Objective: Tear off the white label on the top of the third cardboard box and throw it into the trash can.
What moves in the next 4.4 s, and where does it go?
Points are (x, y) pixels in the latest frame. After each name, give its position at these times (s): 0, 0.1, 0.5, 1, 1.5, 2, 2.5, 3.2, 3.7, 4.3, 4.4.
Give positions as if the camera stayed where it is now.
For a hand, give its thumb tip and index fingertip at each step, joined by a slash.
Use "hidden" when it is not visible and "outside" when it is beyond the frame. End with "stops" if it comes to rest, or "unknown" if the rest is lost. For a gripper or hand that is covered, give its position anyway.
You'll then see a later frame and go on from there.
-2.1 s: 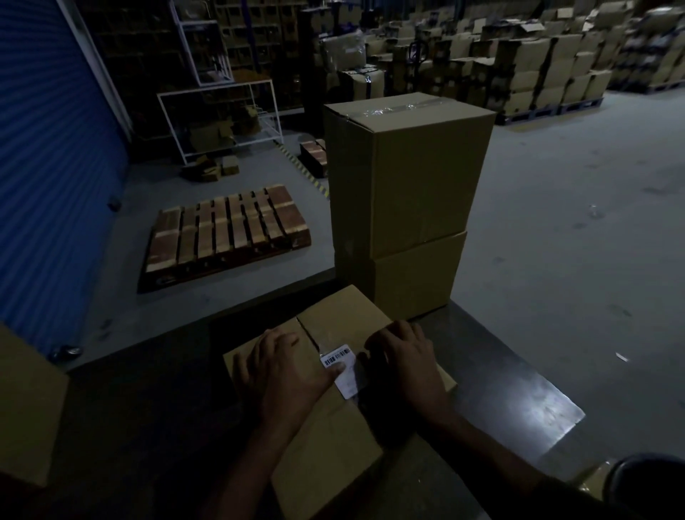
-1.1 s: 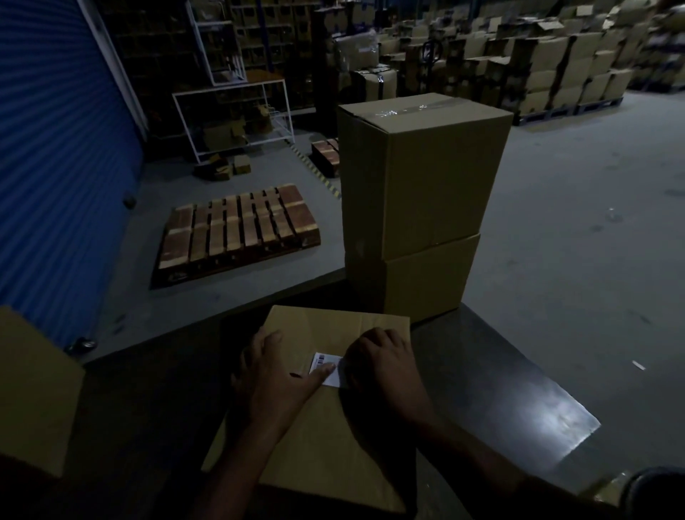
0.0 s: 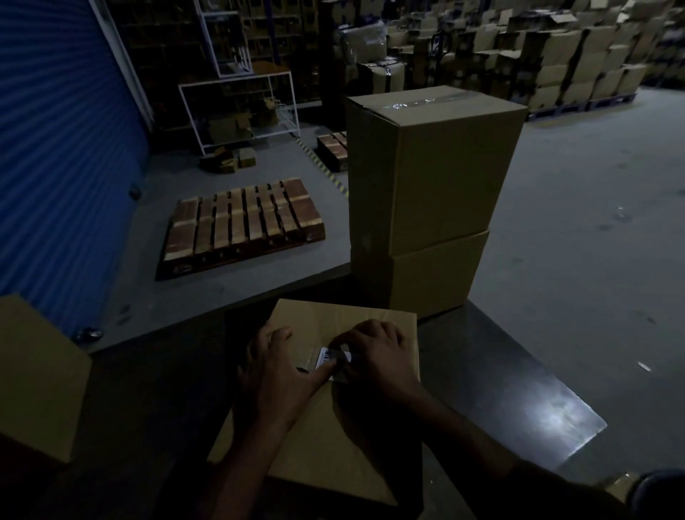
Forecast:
brown cardboard box: (330, 399) (330, 399) (330, 399) (330, 399) (338, 391) (342, 386) stops
left hand: (336, 354)/(292, 328) (338, 354)/(292, 327) (337, 353)/(291, 327) (337, 353)/(292, 326) (295, 376)/(253, 354) (349, 345)/(308, 311) (346, 348)/(312, 327) stops
right hand: (335, 353)/(335, 338) (338, 353)/(339, 341) (352, 359)/(357, 348) (367, 374)/(376, 358) (362, 358)/(364, 346) (357, 354)/(360, 327) (351, 353)/(355, 334) (360, 351)/(366, 344) (359, 350)/(361, 332) stops

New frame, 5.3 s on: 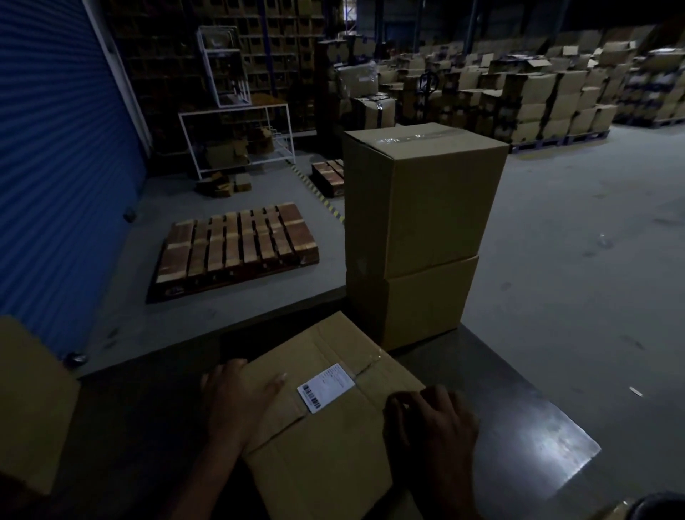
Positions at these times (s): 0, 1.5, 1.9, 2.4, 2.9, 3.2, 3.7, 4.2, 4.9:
left hand: (285, 367)/(246, 361) (320, 383)/(272, 354) (294, 431)/(236, 398) (312, 374)/(262, 340) (311, 381)/(272, 361) (311, 382)/(273, 362) (310, 383)/(272, 360) (311, 381)/(274, 361) (295, 410)/(230, 381)
right hand: (391, 410)/(396, 400) (353, 380)/(355, 363) (342, 368)/(339, 352) (316, 403)/(316, 377) (322, 408)/(321, 373) (328, 396)/(325, 373) (329, 400)/(336, 387) (339, 402)/(345, 391) (345, 387)/(346, 374)

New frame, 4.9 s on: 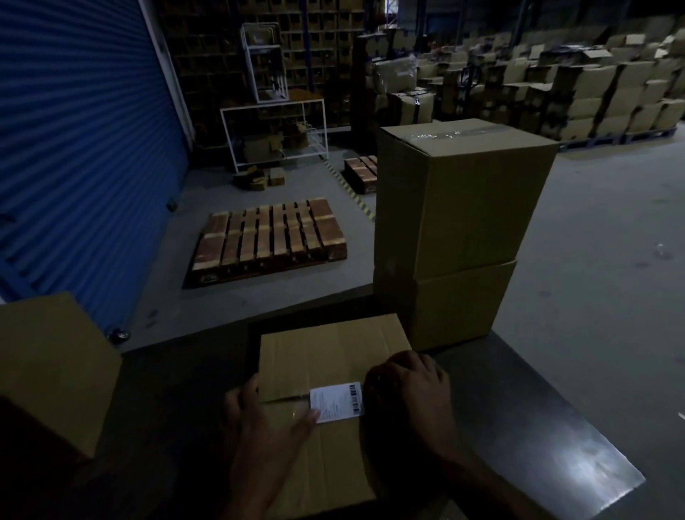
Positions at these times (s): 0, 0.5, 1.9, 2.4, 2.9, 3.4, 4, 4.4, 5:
white barcode label: (336, 402) (336, 402) (336, 402) (336, 402) (337, 400) (331, 405) (363, 390) (426, 427) outside
left hand: (317, 404)/(256, 369) (326, 391)/(286, 362) (326, 393)/(297, 371) (325, 394)/(298, 371) (310, 385)/(300, 373) (293, 388)/(295, 375) (287, 394)/(298, 372) (356, 389)/(362, 372) outside
right hand: (367, 386)/(369, 373) (356, 405)/(361, 384) (358, 409)/(361, 393) (358, 406)/(364, 391) (347, 404)/(354, 374) (347, 379)/(353, 378) (383, 382)/(385, 355) (449, 418)/(450, 407) outside

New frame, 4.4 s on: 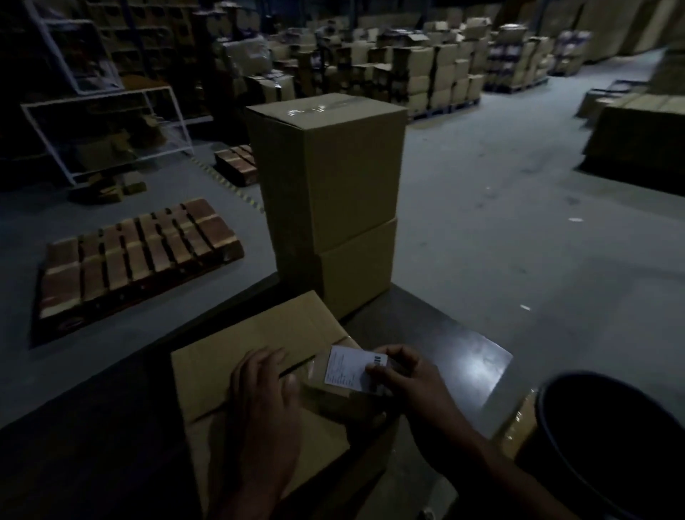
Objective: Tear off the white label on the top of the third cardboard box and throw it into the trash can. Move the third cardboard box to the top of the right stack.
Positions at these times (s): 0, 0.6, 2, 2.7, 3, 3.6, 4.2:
brown cardboard box: (280, 413) (280, 413) (280, 413) (280, 413) (280, 413) (286, 400) (248, 311)
white barcode label: (356, 370) (579, 440) hidden hidden hidden hidden hidden
left hand: (285, 371)/(287, 353) (550, 409)/(542, 380) (330, 367)/(302, 344) (255, 396)/(244, 390) (254, 395)/(257, 384) (228, 447)/(192, 435) (205, 324)/(165, 323)
right hand: (374, 362)/(372, 353) (594, 449)/(597, 442) (336, 364)/(333, 354) (289, 398)/(291, 369) (276, 409)/(272, 377) (348, 369)/(363, 363) (293, 300)/(306, 291)

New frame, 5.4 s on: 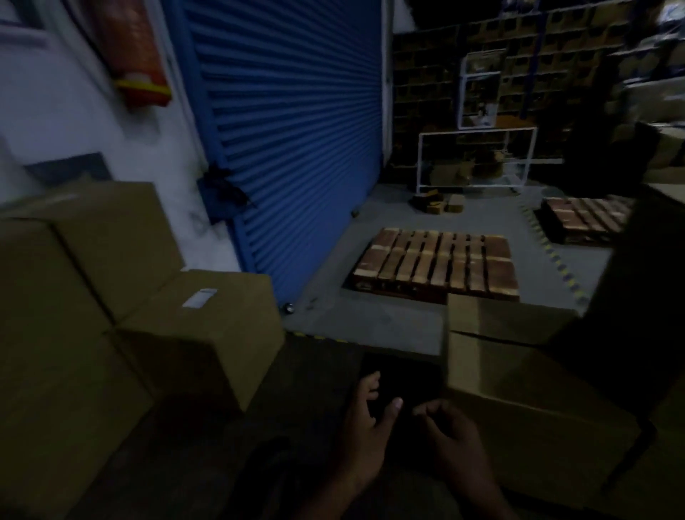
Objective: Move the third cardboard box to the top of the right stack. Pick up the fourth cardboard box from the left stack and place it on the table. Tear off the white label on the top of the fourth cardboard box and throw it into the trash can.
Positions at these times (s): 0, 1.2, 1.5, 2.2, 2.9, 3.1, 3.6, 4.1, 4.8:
brown cardboard box: (53, 316) (53, 316) (38, 320) (38, 361) outside outside outside outside outside
left hand: (398, 392)/(380, 368) outside outside outside outside outside outside/(554, 516) outside/(542, 519) outside
right hand: (416, 415)/(413, 417) outside outside outside outside outside outside outside outside

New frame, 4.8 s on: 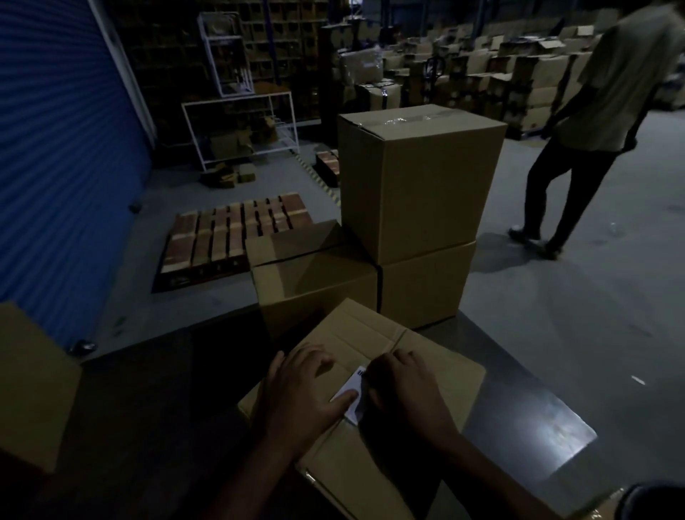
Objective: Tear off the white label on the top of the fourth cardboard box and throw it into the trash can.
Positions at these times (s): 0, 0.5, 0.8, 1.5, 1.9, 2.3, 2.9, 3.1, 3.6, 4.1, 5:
brown cardboard box: (362, 407) (364, 409) (364, 409) (364, 409) (364, 409) (369, 409) (364, 428) (365, 426) (364, 426) (367, 430) (354, 422)
left hand: (354, 382)/(334, 357) (355, 382)/(332, 359) (355, 383)/(334, 364) (355, 386)/(338, 372) (356, 383)/(338, 370) (328, 372)/(307, 347) (338, 402)/(305, 366) (360, 401)/(345, 377) (361, 407)/(344, 383) (323, 362)/(290, 328) (350, 398)/(312, 350)
right hand: (362, 386)/(369, 378) (362, 381)/(370, 384) (371, 379)/(375, 382) (356, 376)/(366, 374) (360, 370)/(371, 379) (393, 413)/(406, 407) (369, 374)/(370, 364) (352, 391)/(353, 376) (352, 391)/(358, 383) (398, 456)/(397, 427) (351, 394)/(357, 376)

